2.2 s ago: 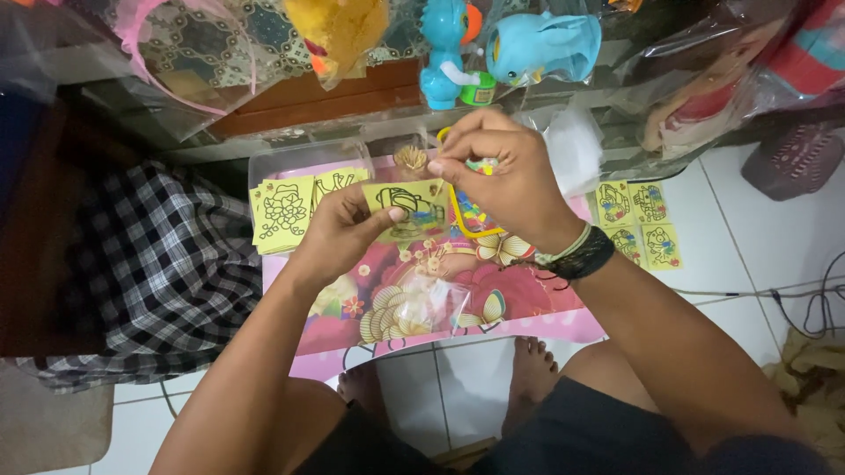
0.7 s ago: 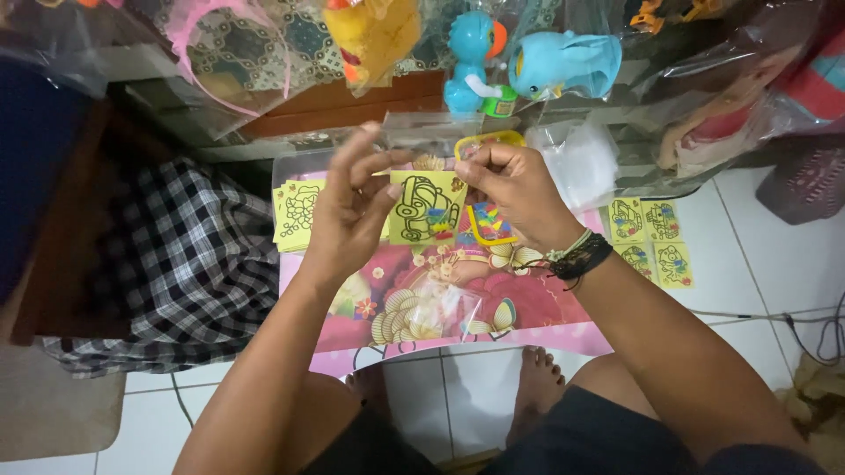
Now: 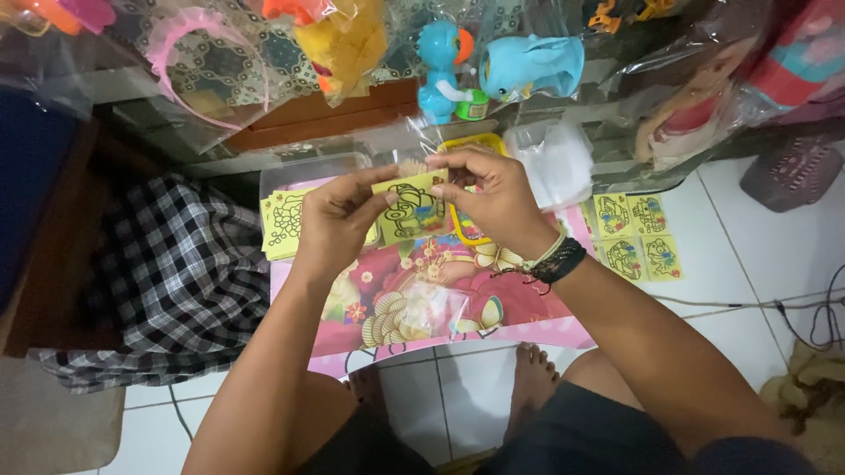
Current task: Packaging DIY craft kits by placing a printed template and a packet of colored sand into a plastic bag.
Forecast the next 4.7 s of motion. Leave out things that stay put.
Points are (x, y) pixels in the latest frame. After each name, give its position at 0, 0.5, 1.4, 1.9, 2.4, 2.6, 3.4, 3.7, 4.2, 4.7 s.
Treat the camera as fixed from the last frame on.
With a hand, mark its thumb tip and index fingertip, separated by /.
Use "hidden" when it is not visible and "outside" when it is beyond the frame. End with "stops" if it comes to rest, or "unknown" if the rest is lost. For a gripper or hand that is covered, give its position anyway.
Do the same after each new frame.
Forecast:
bagged yellow car template kit: (413, 206) (432, 210) (722, 253) (675, 279) (628, 263) (622, 263) (630, 271) stops
left hand: (398, 197)/(395, 170) (410, 193)/(408, 185) (625, 234)/(627, 228) (631, 255)/(637, 254) (627, 259)/(628, 257) (626, 260)/(629, 257) (633, 258)/(641, 258) (636, 248)/(641, 248) (411, 290)/(417, 269) (360, 272)/(390, 240)
right hand: (434, 190)/(433, 162) (462, 184)/(464, 175) (694, 251)/(698, 242) (667, 280)/(671, 276) (614, 258)/(617, 253) (611, 255)/(611, 251) (608, 311)/(609, 313) (681, 282)/(679, 281) (490, 299)/(488, 289) (457, 306)/(453, 307)

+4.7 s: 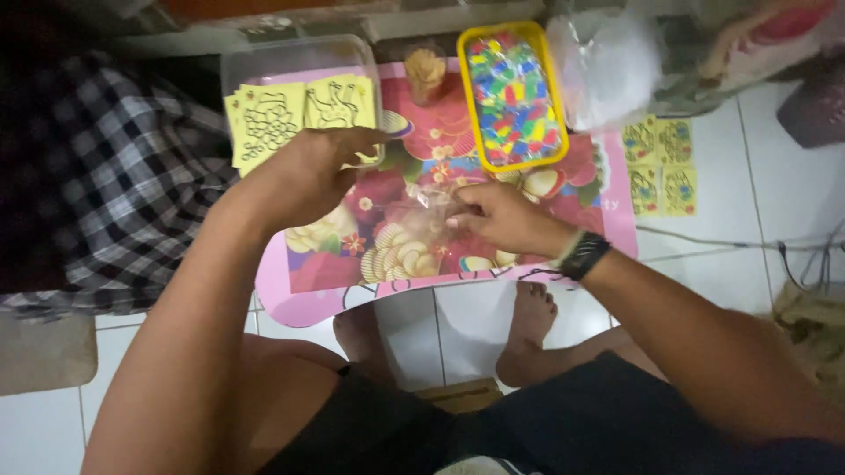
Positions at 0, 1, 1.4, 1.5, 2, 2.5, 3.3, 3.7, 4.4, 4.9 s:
clear plastic bag: (430, 211) (441, 118) (426, 178) (423, 166) (420, 158) (409, 139) (205, 36) (158, 36) (293, 63) (359, 123)
yellow flower template card: (268, 125) (268, 125) (268, 125) (268, 125) (268, 125) (268, 125) (268, 125) (261, 131) outside (412, 49)
left hand: (347, 176)/(384, 138) (337, 114)/(274, 50) (422, 180)/(429, 171) (418, 166)/(422, 156) (420, 167)/(418, 150) (414, 155)/(402, 133) (228, 70)/(199, 58) (195, 68)/(163, 40) (321, 110)/(300, 91) (364, 127)/(355, 100)
right hand: (460, 222)/(455, 223) (465, 103)/(459, 92) (431, 144)/(424, 121) (440, 135)/(432, 113) (455, 111)/(444, 103) (428, 144)/(438, 125) (306, 138)/(304, 85) (299, 136)/(297, 85) (501, 8)/(504, 9) (480, 60)/(483, 61)

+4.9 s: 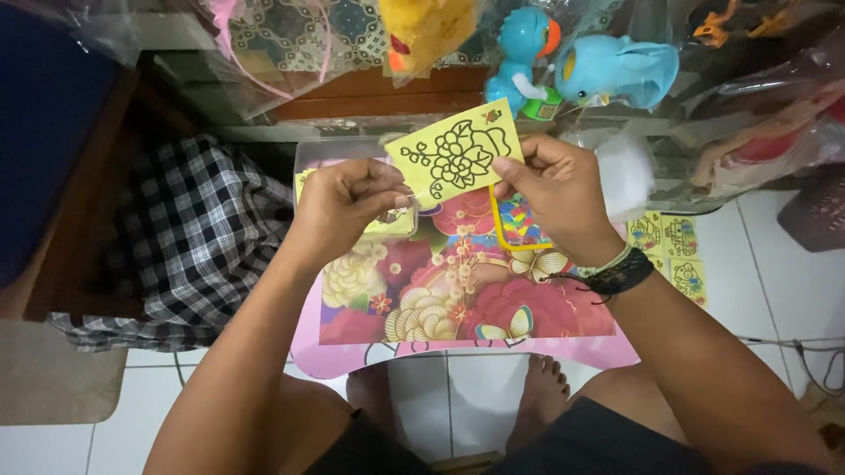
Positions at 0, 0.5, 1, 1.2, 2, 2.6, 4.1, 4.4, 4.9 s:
clear plastic bag: (403, 198) (413, 214) (427, 213) (427, 213) (421, 217) (427, 195) (443, 211) (437, 204) (443, 210)
yellow flower template card: (457, 154) (456, 169) (442, 192) (437, 205) (413, 236) (433, 203) (444, 218) (438, 213) (443, 219)
left hand: (406, 202)/(401, 180) (401, 204)/(411, 198) (407, 212)/(413, 201) (409, 217)/(416, 205) (417, 210)/(426, 195) (410, 218)/(398, 203) (423, 234)/(412, 210) (422, 230)/(410, 212) (432, 236)/(409, 223)
right hand: (502, 159)/(504, 160) (494, 167)/(496, 168) (483, 178)/(475, 162) (476, 193)/(475, 179) (452, 217)/(453, 208) (526, 170)/(520, 160) (478, 195)/(485, 179) (485, 187)/(482, 172) (490, 181)/(489, 174)

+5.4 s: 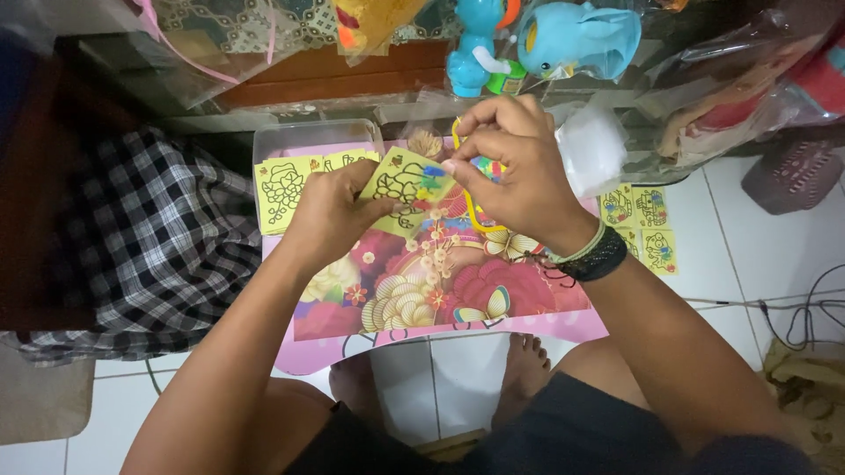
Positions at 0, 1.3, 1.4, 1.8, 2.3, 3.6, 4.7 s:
clear plastic bag: (411, 183) (355, 132) (353, 130) (372, 138) (402, 182) (429, 207) (409, 199)
yellow flower template card: (404, 193) (346, 152) (343, 150) (363, 154) (397, 189) (429, 213) (409, 203)
colored sand packet strip: (429, 183) (371, 149) (368, 147) (388, 149) (426, 192) hidden (411, 235)
wooden toothpick: hidden hidden hidden (488, 113) (460, 166) hidden hidden
left hand: (395, 212)/(378, 195) (338, 178)/(322, 161) (338, 177)/(322, 160) (355, 179)/(341, 162) (389, 207)/(378, 178) (409, 215)/(406, 181) (391, 185)/(402, 158)
right hand: (446, 164)/(455, 165) (426, 139)/(422, 141) (427, 135)/(424, 135) (501, 112)/(502, 100) (480, 162)/(479, 148) (445, 201)/(441, 194) (450, 176)/(462, 125)

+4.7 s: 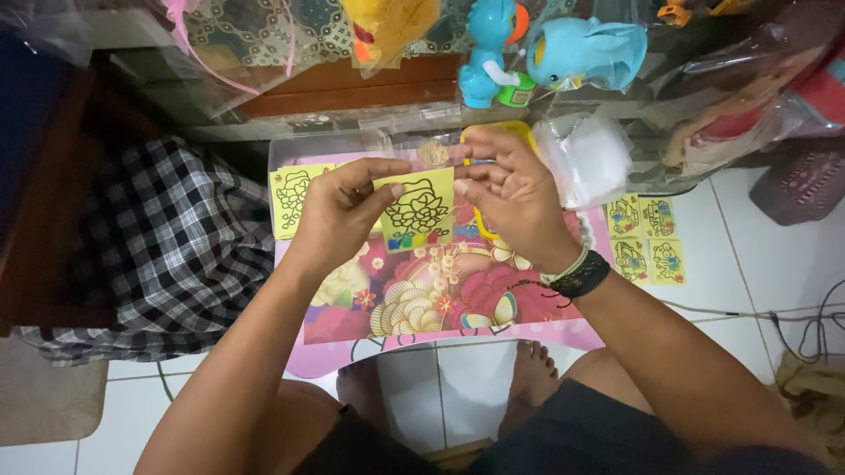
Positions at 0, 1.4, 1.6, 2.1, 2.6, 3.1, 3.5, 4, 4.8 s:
clear plastic bag: (417, 206) (423, 199) (421, 186) (532, 166) (788, 211) (705, 276) (661, 255) (650, 253) (686, 270)
yellow flower template card: (417, 210) (423, 199) (421, 186) (532, 166) (788, 211) (705, 276) (661, 255) (650, 253) (686, 270)
colored sand packet strip: (419, 240) (424, 230) (422, 223) (505, 205) (697, 239) (659, 299) (628, 279) (617, 279) hidden
left hand: (400, 192)/(411, 166) (399, 196)/(376, 210) (396, 183)/(377, 199) (496, 187)/(487, 163) (550, 260)/(561, 249) (610, 296)/(619, 289) (620, 294)/(630, 284) (609, 295)/(615, 285) (489, 259)/(494, 249)
right hand: (457, 184)/(469, 134) (455, 174)/(458, 157) (455, 179)/(458, 166) (556, 161)/(562, 153) (792, 228)/(799, 222) (713, 286)/(721, 281) (675, 264)/(673, 255) (657, 258)/(667, 253) (658, 198)/(648, 197)

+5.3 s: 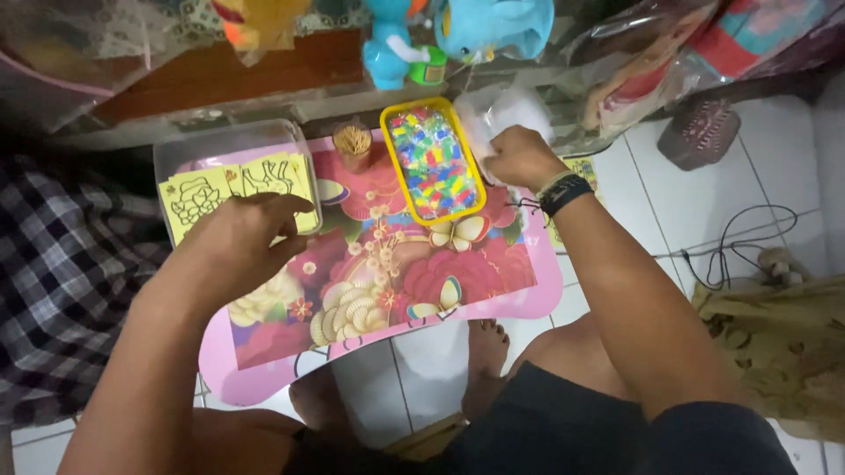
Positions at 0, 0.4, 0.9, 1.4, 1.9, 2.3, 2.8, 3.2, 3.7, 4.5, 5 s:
clear plastic bag: hidden (484, 163) (503, 143) (504, 142) (438, 143) (353, 212) (336, 229) (287, 216) (273, 226) (117, 175) (94, 165)
left hand: (301, 244)/(306, 217) (293, 241)/(297, 209) (292, 240)/(294, 208) (293, 239)/(298, 207) (363, 239)/(356, 183) (334, 221)/(341, 203) (326, 249)/(325, 231) (284, 242)/(277, 224) (272, 242)/(267, 225) (130, 213)/(100, 205) (106, 209)/(80, 198)
right hand: (490, 157)/(495, 152) (489, 165)/(492, 161) (515, 129)/(511, 136) (526, 119)/(514, 128) (477, 145)/(457, 154) (379, 203)/(372, 177) (354, 174)/(350, 180) (292, 216)/(289, 149) (278, 231)/(277, 220) (227, 226)/(215, 166) (225, 220)/(214, 161)

